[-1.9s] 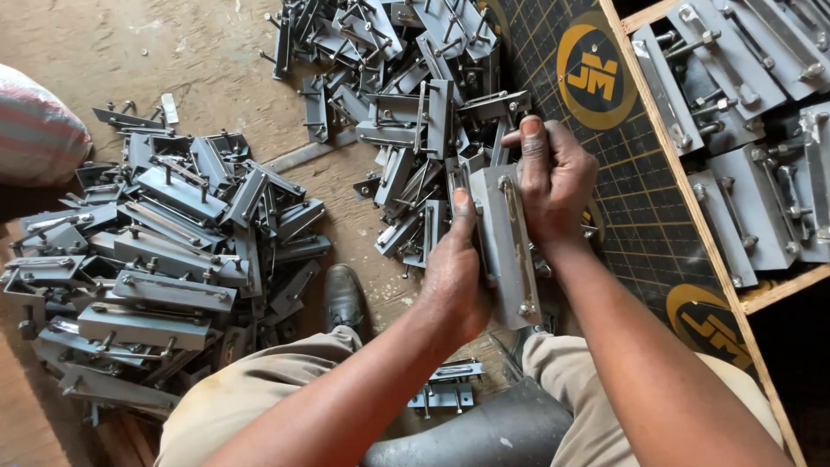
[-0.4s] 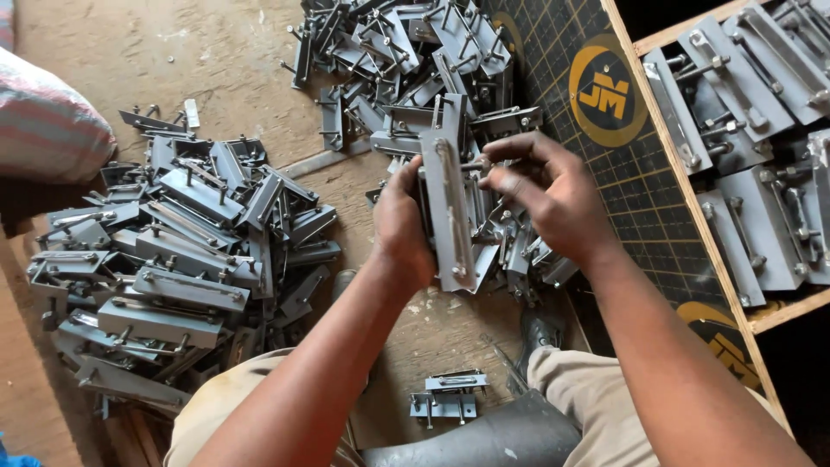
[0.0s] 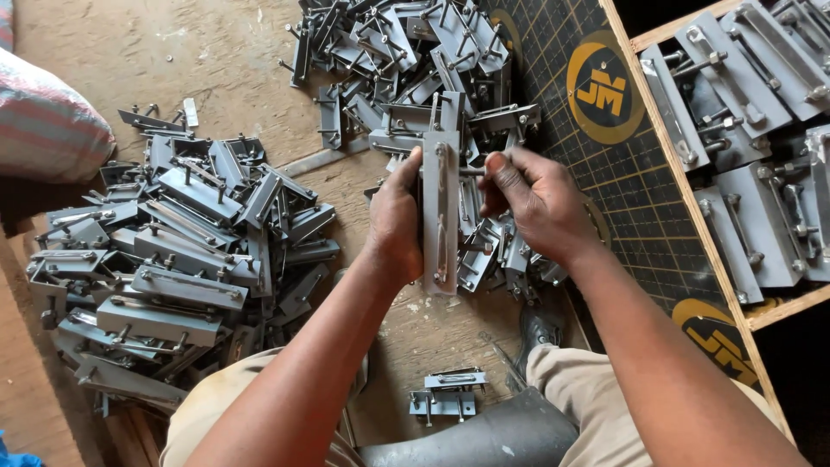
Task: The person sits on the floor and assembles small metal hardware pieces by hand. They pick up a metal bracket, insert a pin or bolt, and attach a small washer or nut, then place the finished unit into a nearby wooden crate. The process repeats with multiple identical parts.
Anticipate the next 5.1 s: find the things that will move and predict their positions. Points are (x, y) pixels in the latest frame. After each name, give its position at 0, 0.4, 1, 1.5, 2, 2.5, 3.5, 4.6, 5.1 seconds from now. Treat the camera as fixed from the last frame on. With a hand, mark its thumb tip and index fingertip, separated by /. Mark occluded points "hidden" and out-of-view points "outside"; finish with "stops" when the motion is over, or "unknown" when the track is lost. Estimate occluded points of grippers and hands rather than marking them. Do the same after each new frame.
gray metal angle bracket with bolts: (441, 213) (438, 213) (441, 214) (444, 217) (462, 211) (467, 226) (413, 193) stops
left hand: (433, 137)/(441, 169) (434, 137)/(437, 168) (428, 143)/(431, 169) (428, 147)/(432, 172) (434, 147)/(463, 154) (439, 174)/(458, 181) (379, 143)/(400, 156) (384, 140)/(402, 152) (392, 143)/(412, 154)
right hand: (489, 159)/(475, 187) (481, 165)/(473, 180) (471, 178)/(473, 174) (474, 177)/(476, 182) (548, 152)/(496, 165) (558, 144)/(498, 157) (466, 194)/(468, 215) (455, 206)/(462, 216) (455, 204)/(473, 240)

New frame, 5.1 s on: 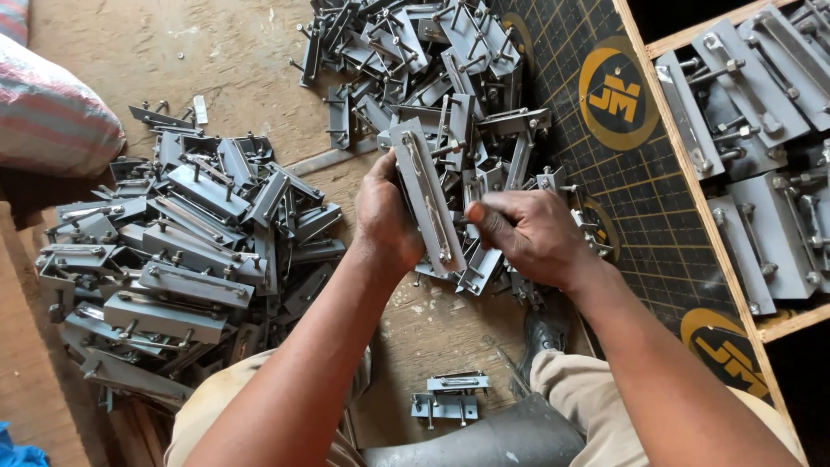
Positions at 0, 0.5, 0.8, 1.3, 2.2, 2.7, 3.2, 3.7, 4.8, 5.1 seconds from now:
gray metal angle bracket with bolts: (427, 197) (426, 197) (428, 199) (435, 203) (455, 224) (453, 224) (458, 229) (467, 227) (466, 229) (458, 224)
left hand: (406, 144)/(425, 156) (408, 142)/(427, 154) (411, 145)/(426, 161) (421, 144)/(438, 162) (457, 160)/(456, 182) (486, 203)/(445, 197) (457, 181)/(470, 196) (466, 167)/(484, 184) (473, 168)/(485, 195) (464, 160)/(474, 178)
right hand: (469, 207)/(484, 243) (466, 229)/(478, 229) (468, 213)/(480, 227) (485, 188)/(481, 213) (500, 175)/(493, 180) (515, 150)/(499, 171) (511, 158)/(502, 169) (494, 173)/(497, 183) (489, 180)/(496, 200) (497, 175)/(497, 220)

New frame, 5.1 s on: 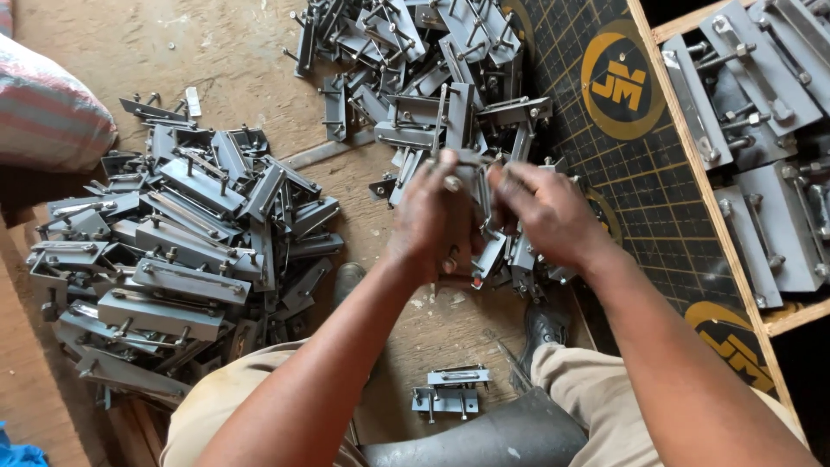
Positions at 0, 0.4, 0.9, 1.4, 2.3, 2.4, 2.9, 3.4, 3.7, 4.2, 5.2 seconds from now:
gray metal angle bracket with bolts: (456, 218) (415, 195) (437, 197) (472, 186) (289, 156) (248, 169) (211, 204) (216, 217) stops
gray metal angle bracket with bolts: (455, 118) (455, 118) (455, 118) (455, 118) (455, 118) (455, 118) (455, 118) (455, 118) (455, 118) (459, 124) (468, 148)
left hand: (462, 152)/(473, 170) (377, 129)/(396, 155) (382, 129)/(431, 147) (394, 121)/(484, 146) (296, 150)/(253, 174) (256, 147)/(194, 170) (282, 145)/(301, 153) (344, 144)/(350, 150) (377, 151)/(379, 153) (410, 155)/(416, 164) (425, 110)/(423, 121)
right hand: (497, 167)/(497, 213) (451, 229)/(469, 255) (469, 181)/(448, 186) (509, 165)/(445, 172) (297, 197)/(302, 182) (246, 203)/(255, 178) (214, 211)/(222, 197) (328, 203)/(334, 198) (441, 134)/(457, 131) (451, 143)/(477, 117) (487, 99)/(477, 89)

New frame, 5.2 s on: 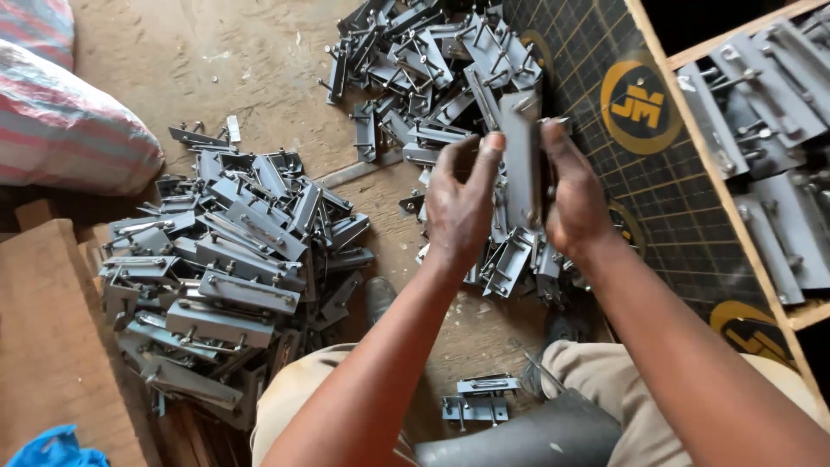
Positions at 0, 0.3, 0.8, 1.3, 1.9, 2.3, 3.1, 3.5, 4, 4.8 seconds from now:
gray metal angle bracket with bolts: (521, 161) (540, 197) (541, 191) (504, 198) (502, 216) (512, 218) (510, 214) (507, 218) stops
left hand: (498, 129)/(480, 138) (552, 164)/(527, 162) (556, 158)/(521, 170) (533, 190)/(494, 190) (514, 204)/(500, 175) (524, 187)/(523, 179) (517, 181)/(515, 185) (522, 181)/(515, 192) (510, 184)/(507, 183) (510, 183)/(495, 178)
right hand: (543, 119)/(527, 111) (554, 177)/(548, 162) (544, 171)/(558, 159) (528, 220)/(512, 172) (535, 194)/(536, 164) (540, 190)/(533, 175) (554, 175)/(545, 216) (539, 192)/(530, 189) (535, 192)/(526, 196) (531, 192)/(524, 193)

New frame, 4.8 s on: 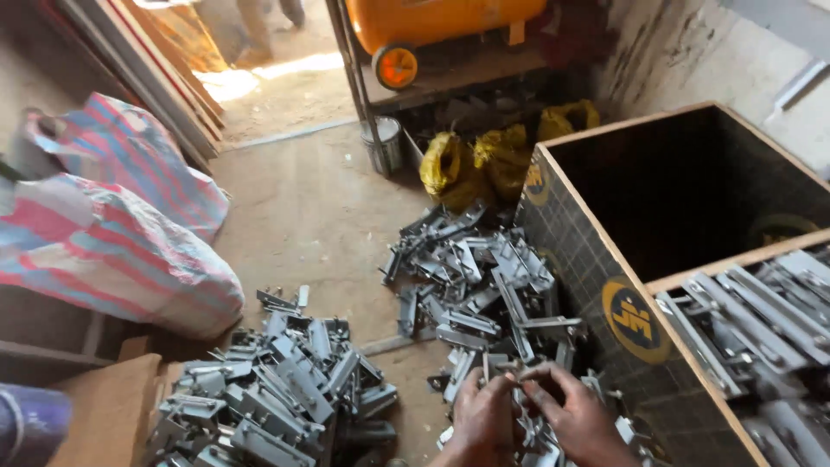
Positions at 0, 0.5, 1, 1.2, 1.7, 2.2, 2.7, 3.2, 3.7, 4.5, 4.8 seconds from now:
gray metal angle bracket with bolts: (501, 400) (507, 408) (501, 408) (504, 408) (501, 403) (510, 407) (507, 409) (506, 407) (511, 414) stops
left hand: (507, 372)/(499, 366) (514, 373)/(514, 377) (512, 369)/(498, 369) (519, 374)/(515, 372) (518, 365)/(516, 378) (532, 374)/(527, 389) (525, 373)/(522, 387) (522, 368)/(523, 384) (523, 375)/(525, 390) stops
right hand: (526, 382)/(522, 383) (540, 375)/(532, 390) (537, 380)/(531, 384) (543, 367)/(529, 401) (536, 375)/(528, 402) (546, 366)/(547, 415) (546, 366)/(542, 414) (529, 390)/(532, 382) (537, 383)/(539, 395) (529, 380)/(542, 408) (542, 375)/(548, 417)

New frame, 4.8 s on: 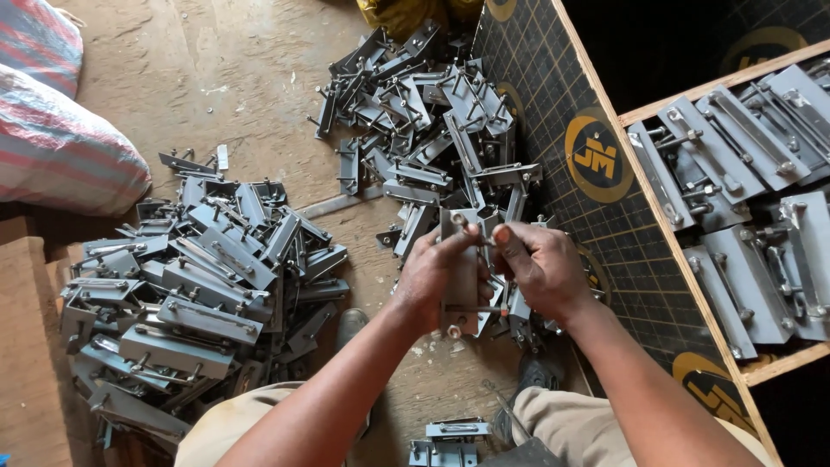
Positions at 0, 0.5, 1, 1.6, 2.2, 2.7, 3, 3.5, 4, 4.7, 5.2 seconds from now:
gray metal angle bracket with bolts: (459, 269) (433, 253) (438, 257) (435, 254) (435, 253) (437, 258) (438, 260) (433, 254) (435, 258) (436, 256) (451, 251)
left hand: (475, 226)/(478, 240) (438, 206)/(440, 221) (440, 212)/(441, 222) (436, 207)/(440, 223) (434, 210)/(440, 222) (436, 212)/(439, 225) (438, 215)/(440, 226) (433, 207)/(436, 221) (435, 211)/(439, 225) (436, 209)/(438, 220) (466, 266)/(442, 246)
right hand: (497, 224)/(500, 266) (469, 254)/(482, 288) (476, 258)/(502, 299) (462, 262)/(489, 296) (465, 281)/(480, 286) (467, 262)/(486, 285) (468, 260)/(491, 293) (460, 278)/(477, 281) (470, 258)/(485, 285) (474, 252)/(480, 273) (484, 243)/(491, 234)

